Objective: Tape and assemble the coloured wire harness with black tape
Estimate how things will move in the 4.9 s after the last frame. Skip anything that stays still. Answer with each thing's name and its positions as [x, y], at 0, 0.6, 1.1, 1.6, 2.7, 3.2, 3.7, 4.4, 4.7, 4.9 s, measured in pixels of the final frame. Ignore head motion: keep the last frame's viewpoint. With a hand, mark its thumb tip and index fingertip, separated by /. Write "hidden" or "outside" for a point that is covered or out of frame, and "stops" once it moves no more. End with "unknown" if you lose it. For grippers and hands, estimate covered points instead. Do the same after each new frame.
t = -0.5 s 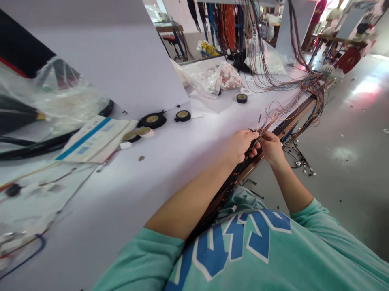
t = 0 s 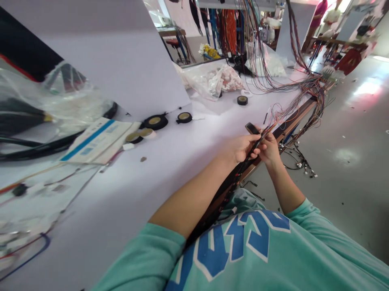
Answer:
coloured wire harness: [257, 143] [260, 144] [263, 141] [266, 138] [277, 140] [275, 140] [277, 136] [274, 138] stops
black tape roll: [252, 129] [267, 126] [274, 139] hidden [275, 126] [286, 140] [285, 142] [279, 132] [276, 127] [274, 125]
left hand: [259, 137]/[263, 140] [266, 139]/[264, 135] [269, 131]/[269, 136] [269, 131]/[269, 137] [277, 139]/[277, 141] [274, 142]/[279, 143] [273, 140]/[276, 142] [278, 132]/[275, 136] stops
right hand: [257, 135]/[258, 132] [262, 132]/[269, 116] [276, 142]/[276, 139] unknown

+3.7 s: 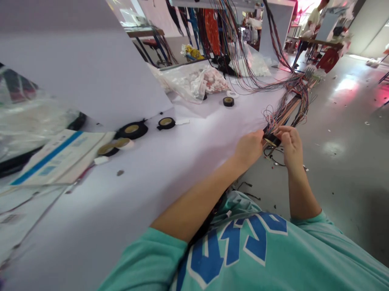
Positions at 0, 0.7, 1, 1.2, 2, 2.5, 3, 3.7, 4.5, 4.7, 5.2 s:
coloured wire harness: [264, 135] [261, 137] [264, 138] [262, 139] [256, 138] [257, 133] [256, 130] [236, 122] [222, 123] [222, 126] [235, 129]
black tape roll: [272, 141] [265, 131] [262, 126] [260, 124] [261, 117] [267, 119] [262, 130] [246, 133] hidden hidden hidden
left hand: [260, 140]/[264, 141] [264, 131]/[261, 135] [266, 132]/[262, 138] [264, 130]/[261, 138] [260, 129]/[261, 130] [260, 132]/[260, 132] [254, 132]/[261, 130] [241, 118]/[238, 120] [224, 119]/[229, 125] [225, 121]/[230, 121] [236, 123]/[246, 128]
right hand: [277, 132]/[274, 132] [263, 139]/[262, 135] [261, 134]/[264, 131] [261, 132]/[264, 131] [258, 123]/[263, 110] [270, 124]/[278, 116] [262, 133]/[261, 130] [240, 125]/[239, 130] [239, 145]/[231, 135] [238, 141]/[234, 137] [235, 113]/[236, 120]

